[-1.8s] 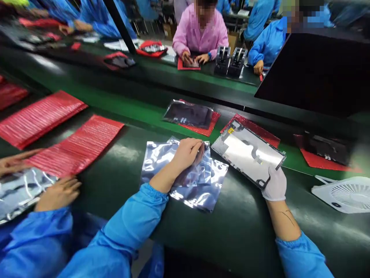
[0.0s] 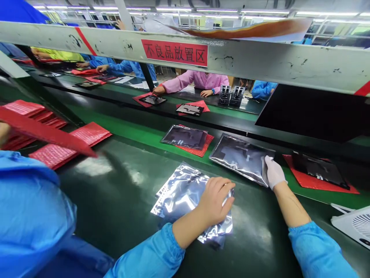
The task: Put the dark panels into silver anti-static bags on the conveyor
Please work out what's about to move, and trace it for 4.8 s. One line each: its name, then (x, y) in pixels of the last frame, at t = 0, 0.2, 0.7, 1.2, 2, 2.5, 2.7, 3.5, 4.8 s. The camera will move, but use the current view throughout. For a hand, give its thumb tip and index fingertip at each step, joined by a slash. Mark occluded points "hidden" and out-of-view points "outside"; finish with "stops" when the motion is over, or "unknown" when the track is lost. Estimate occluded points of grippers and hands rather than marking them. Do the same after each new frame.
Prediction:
dark display panel: (243, 159) (245, 147) stops
silver anti-static bag: (242, 159) (244, 147) stops
left hand: (230, 198)/(235, 187) (228, 193)/(230, 184) (226, 192)/(228, 186) (226, 192)/(229, 186) (224, 189)/(229, 181) (224, 188)/(227, 190) (225, 190)/(229, 192) (230, 193)/(230, 193) (229, 189)/(230, 191)

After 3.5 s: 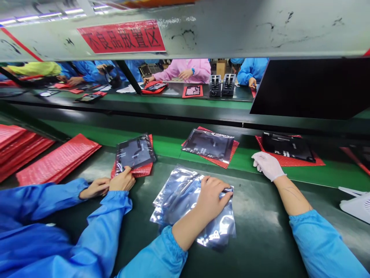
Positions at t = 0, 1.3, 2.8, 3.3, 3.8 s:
dark display panel: (288, 147) (288, 147) (261, 145) hidden hidden
left hand: (230, 191)/(229, 191) (228, 187)/(229, 189) (229, 186)/(232, 187) (226, 183)/(231, 181) (218, 175)/(224, 172)
right hand: (253, 156)/(253, 160) (261, 151)/(262, 167) (270, 143)/(273, 145) unknown

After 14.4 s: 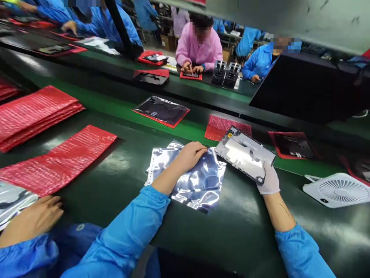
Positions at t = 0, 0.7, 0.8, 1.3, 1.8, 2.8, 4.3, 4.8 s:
dark display panel: hidden (249, 157) (241, 164) (225, 172) (199, 177) (203, 119) stops
dark display panel: (294, 145) (294, 145) (294, 145) (294, 145) (294, 145) (294, 145) (264, 135) (261, 139)
silver anti-static bag: (187, 175) (191, 171) (189, 172) (190, 174) (197, 177) (204, 119) stops
left hand: (206, 149)/(207, 153) (205, 149)/(204, 154) (205, 148)/(203, 154) (215, 155)/(216, 152) (206, 149)/(214, 145) (208, 155)/(209, 153) (214, 164)/(210, 165) (212, 157)/(212, 161)

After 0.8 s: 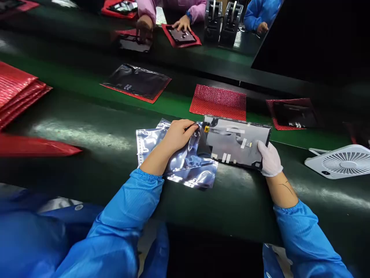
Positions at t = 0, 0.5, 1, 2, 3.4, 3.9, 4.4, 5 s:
dark display panel: (234, 142) (213, 154) (179, 162) (181, 85) stops
dark display panel: (294, 115) (294, 115) (294, 115) (294, 115) (267, 105) (262, 110) (233, 161) (201, 158)
silver anti-static bag: (178, 153) (177, 155) (178, 161) (180, 84) stops
left hand: (196, 125)/(195, 132) (208, 132)/(210, 129) (190, 126)/(204, 122) (200, 133)/(201, 131) (208, 142)/(204, 144) (205, 136)/(206, 139) (199, 128)/(204, 128) (205, 133)/(209, 132)
right hand: (259, 140)/(251, 137) (239, 144)/(235, 144) (187, 156)/(186, 146) unknown

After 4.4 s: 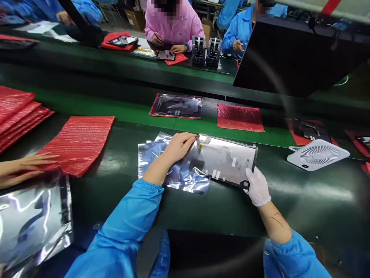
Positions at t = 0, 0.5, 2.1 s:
dark display panel: (224, 161) (197, 162) (219, 115)
silver anti-static bag: (175, 163) (175, 163) (218, 115)
left hand: (194, 137)/(198, 138) (199, 141)/(203, 140) (204, 153)/(203, 141)
right hand: (243, 167)/(239, 168) (219, 160)/(217, 163) (243, 121)/(241, 126)

